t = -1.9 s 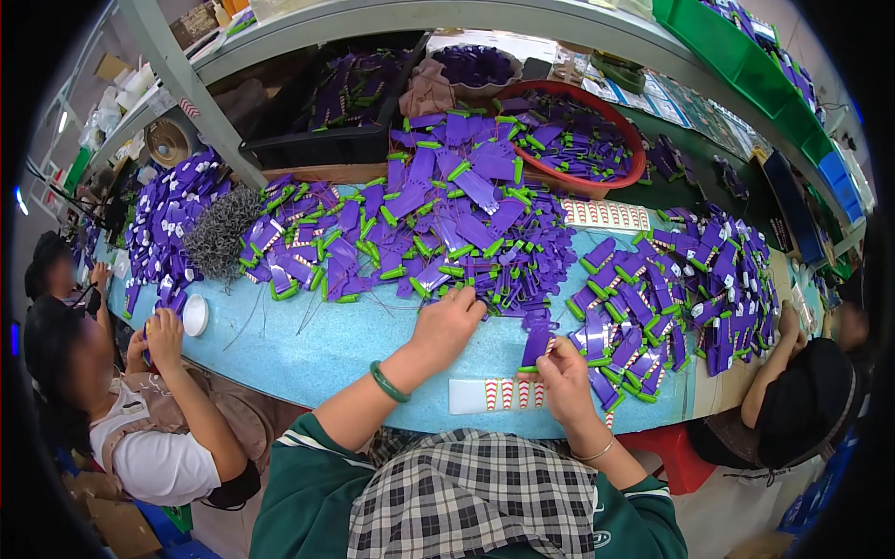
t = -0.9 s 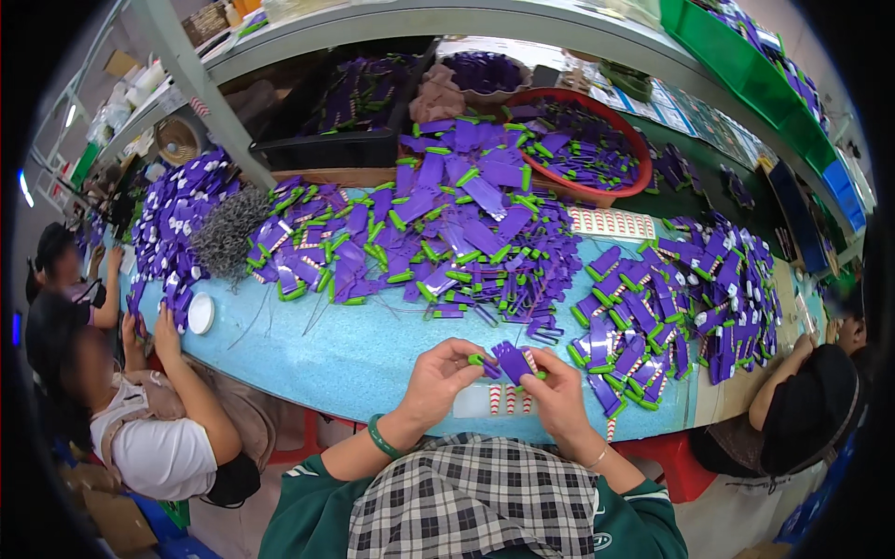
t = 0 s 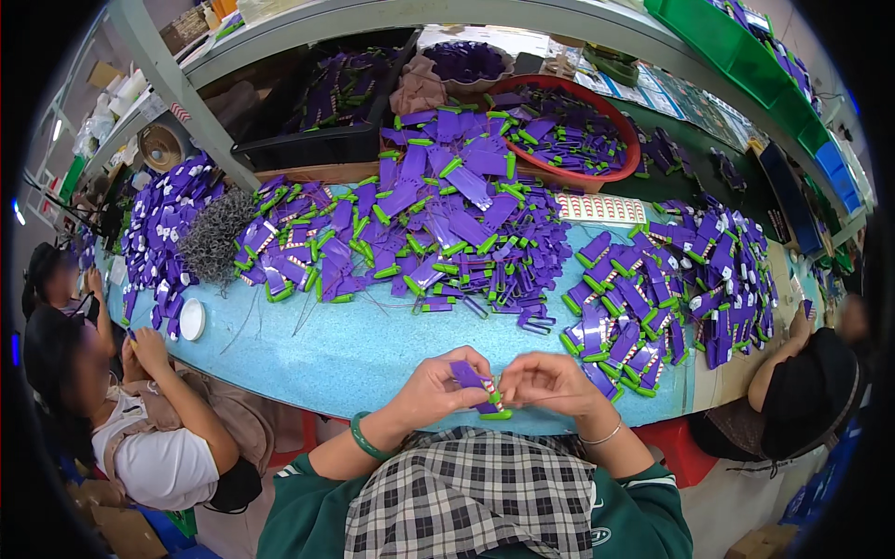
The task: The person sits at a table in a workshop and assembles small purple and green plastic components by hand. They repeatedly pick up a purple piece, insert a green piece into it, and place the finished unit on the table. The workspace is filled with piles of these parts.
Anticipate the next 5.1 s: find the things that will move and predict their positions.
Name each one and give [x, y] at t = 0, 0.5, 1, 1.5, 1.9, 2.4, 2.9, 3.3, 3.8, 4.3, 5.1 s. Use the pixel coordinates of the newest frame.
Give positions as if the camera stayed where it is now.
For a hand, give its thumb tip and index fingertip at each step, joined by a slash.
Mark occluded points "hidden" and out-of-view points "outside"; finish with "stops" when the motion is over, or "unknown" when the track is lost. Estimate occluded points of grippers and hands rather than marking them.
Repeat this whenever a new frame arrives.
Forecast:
purple plastic body with green end: [477, 387] [417, 349] [419, 342] [485, 364] [486, 373] [496, 383] hidden hidden hidden hidden hidden
small purple plastic clip: [533, 323] [536, 323] [544, 313] [494, 368] [491, 365] hidden hidden hidden hidden hidden hidden
purple plastic body with green end: hidden hidden hidden hidden hidden hidden hidden [353, 313] [458, 364] [454, 362] [470, 354]
red and white chevron sticker: [488, 393] [488, 393] [488, 393] [488, 393] [488, 393] [488, 393] [488, 393] [488, 393] [480, 397] [483, 363] [487, 364]
left hand: [487, 394]/[487, 382] [428, 343]/[431, 340] [418, 330]/[429, 328] [488, 372]/[490, 368] [497, 383]/[491, 373] [504, 384]/[504, 389] [340, 253]/[343, 239] [349, 312]/[367, 300] [462, 371]/[469, 359] [475, 372]/[476, 377] [474, 375]/[487, 345]
right hand: [515, 400]/[501, 370] [548, 316]/[559, 309] [546, 316]/[553, 307] [505, 367]/[507, 357] [498, 369]/[509, 364] [502, 371]/[510, 368] [588, 337]/[588, 317] [500, 389]/[499, 375] [487, 385]/[487, 379] [488, 377]/[492, 361] [486, 372]/[494, 370]

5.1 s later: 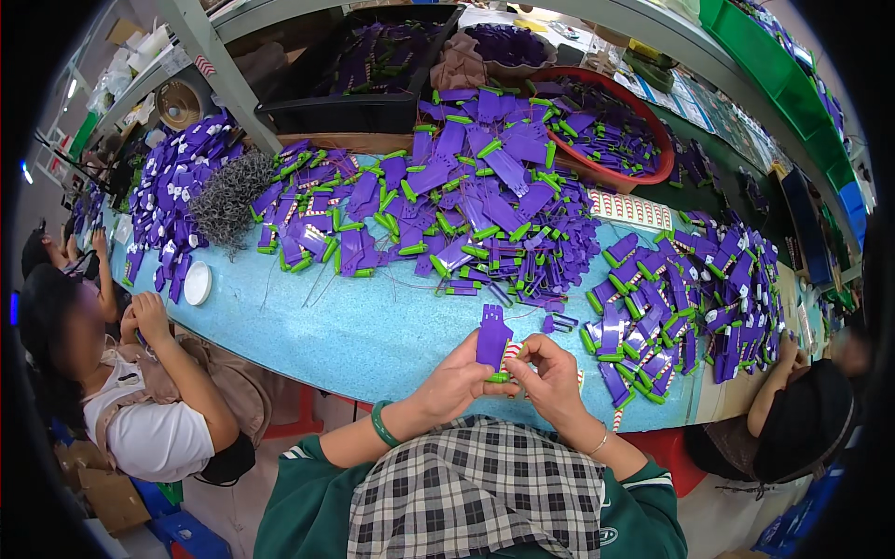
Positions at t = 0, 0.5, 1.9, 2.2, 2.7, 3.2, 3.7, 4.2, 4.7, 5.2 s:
purple plastic body with green end: [492, 342] [499, 353] [494, 372] [507, 384] [512, 385] [555, 340] [530, 361] [496, 379] [443, 343] [489, 341]
red and white chevron sticker: [510, 355] [517, 361] [509, 370] [527, 362] [553, 350] [574, 339] [547, 362] [514, 377] [467, 338] [505, 345]
small purple insert with green tip: hidden hidden hidden hidden hidden [497, 284] [506, 345] [517, 394] hidden hidden
small purple plastic clip: hidden hidden hidden hidden [553, 325] [553, 325] [553, 325] [553, 325] [553, 323] [535, 347]
left hand: [495, 365]/[510, 335] [507, 375]/[519, 351] [490, 377]/[494, 367] [488, 384]/[496, 391] [492, 388]/[500, 386] [492, 307]/[500, 301] [499, 351]/[503, 337] [511, 393]/[511, 383] [466, 347]/[468, 344] [491, 346]/[500, 337]
right hand: [506, 362]/[514, 361] [516, 363]/[528, 364] [523, 353]/[513, 340] [512, 359]/[513, 362] [525, 402]/[522, 421] [554, 352]/[550, 335] [537, 376]/[534, 350] [514, 410]/[508, 375] [552, 333]/[568, 328] [542, 351]/[541, 344]

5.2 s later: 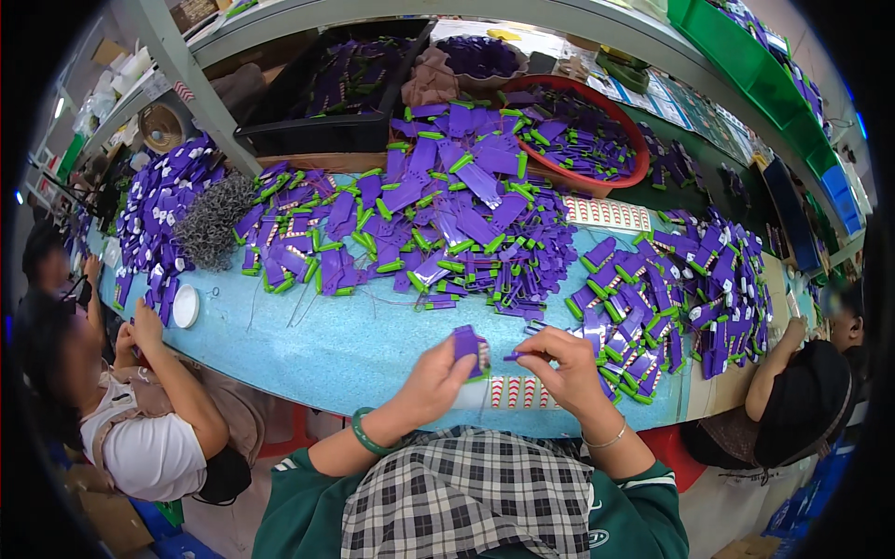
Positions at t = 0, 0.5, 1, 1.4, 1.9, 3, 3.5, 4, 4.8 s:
purple plastic body with green end: [470, 352] [488, 374] [483, 382] [450, 342] [594, 330] hidden hidden hidden hidden
red and white chevron sticker: [496, 393] [496, 393] [496, 393] [496, 393] [496, 393] [489, 394] [495, 380] [494, 367] [494, 367]
left hand: [472, 358]/[480, 348] [498, 383]/[497, 373] [495, 384]/[488, 392] [453, 334]/[464, 337] [400, 296]/[404, 278] [471, 374]/[482, 364] [487, 389]/[485, 385] [473, 367]/[483, 340] [485, 384]/[497, 351]
right hand: [522, 360]/[521, 353] [505, 365]/[513, 358] [493, 372]/[500, 367] [534, 350]/[530, 309] [605, 332]/[608, 296] [499, 390]/[497, 379] [505, 379]/[509, 370] [490, 376]/[499, 372] [491, 375]/[500, 373]

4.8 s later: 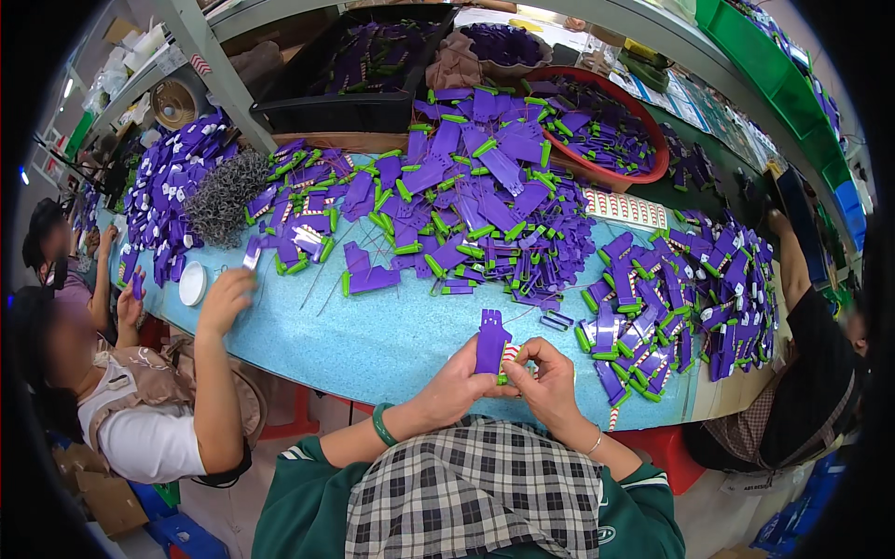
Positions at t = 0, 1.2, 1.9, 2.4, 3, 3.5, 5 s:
purple plastic body with green end: [491, 345] [490, 372] [501, 391] [542, 334] [513, 341] [517, 355] [430, 319]
red and white chevron sticker: [509, 356] [508, 366] [540, 346] [559, 333] [527, 337] [533, 354] [450, 327]
small purple insert with green tip: hidden hidden hidden [467, 281] [497, 361] [488, 343] hidden
left hand: [499, 372]/[511, 340] [497, 372]/[490, 363] [489, 393]/[497, 391] [475, 312]/[474, 299] [494, 371]/[502, 352] [482, 349]/[484, 332] [440, 314]/[442, 307]
right hand: [504, 365]/[514, 362] [525, 350]/[510, 337] [504, 386]/[504, 410] [543, 350]/[540, 338] [517, 364]/[507, 348] [530, 372]/[530, 349] [566, 275]/[574, 269]

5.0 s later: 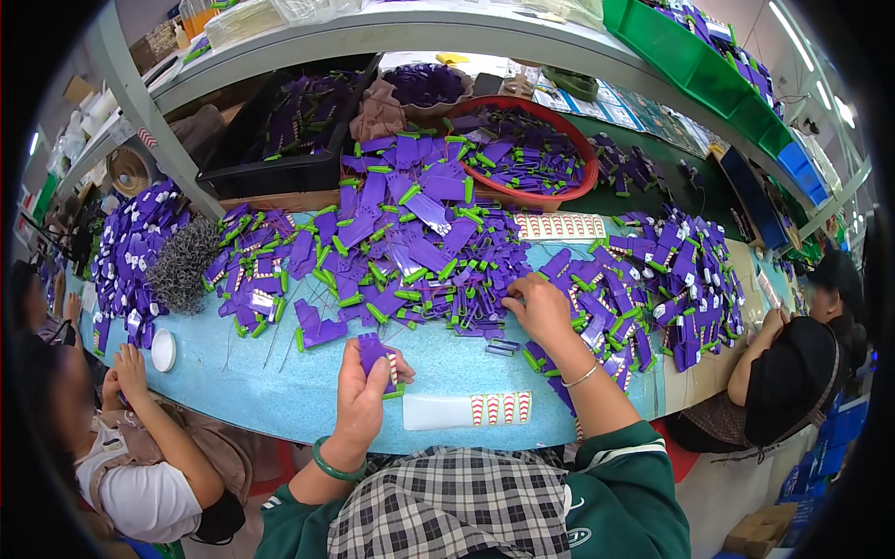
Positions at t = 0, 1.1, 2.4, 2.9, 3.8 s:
purple plastic body with green end: [376, 363] [451, 391] hidden hidden hidden
small purple plastic clip: [509, 299] [461, 382] hidden hidden hidden
purple plastic body with green end: [323, 333] [323, 333] [306, 369] [441, 392] [440, 376]
red and white chevron sticker: [477, 409] [477, 409] [478, 413] [461, 400] [460, 383]
left hand: [384, 358]/[386, 351] [463, 399]/[458, 390] [310, 376]/[307, 363] [458, 403]/[458, 404] [443, 394]/[450, 360]
right hand: [508, 301]/[516, 294] [467, 385]/[469, 378] [475, 404]/[476, 397] [468, 392]/[472, 383] [456, 392]/[462, 389]

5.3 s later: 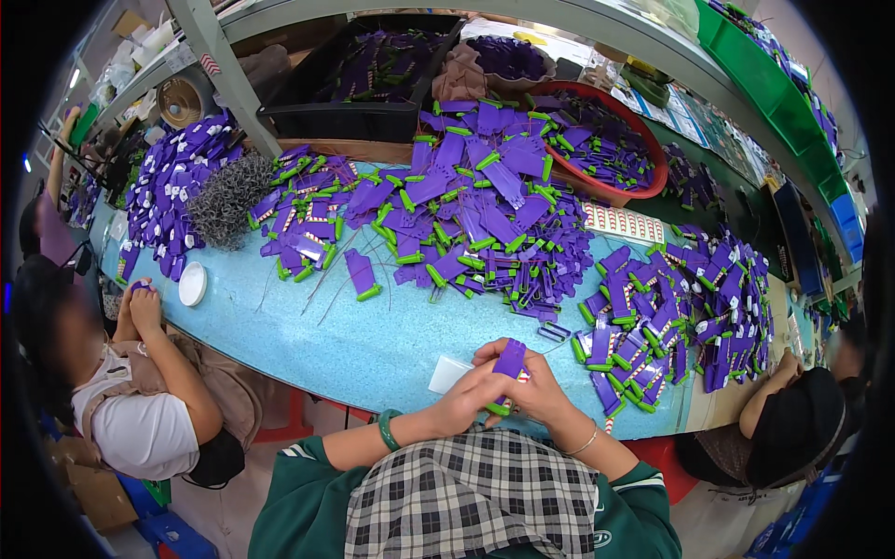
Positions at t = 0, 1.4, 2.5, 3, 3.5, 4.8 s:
purple plastic body with green end: [508, 372] [502, 390] [495, 385] [487, 388] [497, 403] [508, 371]
red and white chevron sticker: [523, 375] [488, 395] hidden [499, 388] [511, 403] [523, 372]
left hand: [500, 384]/[523, 373] [511, 384]/[506, 407] [490, 391]/[490, 380] [474, 395]/[481, 396] [478, 406]/[489, 407] [507, 376]/[505, 373]
right hand: [484, 380]/[481, 355] [499, 372]/[496, 377] [503, 394]/[503, 364] [499, 369]/[500, 375] [493, 372]/[497, 388] [503, 395]/[507, 378]

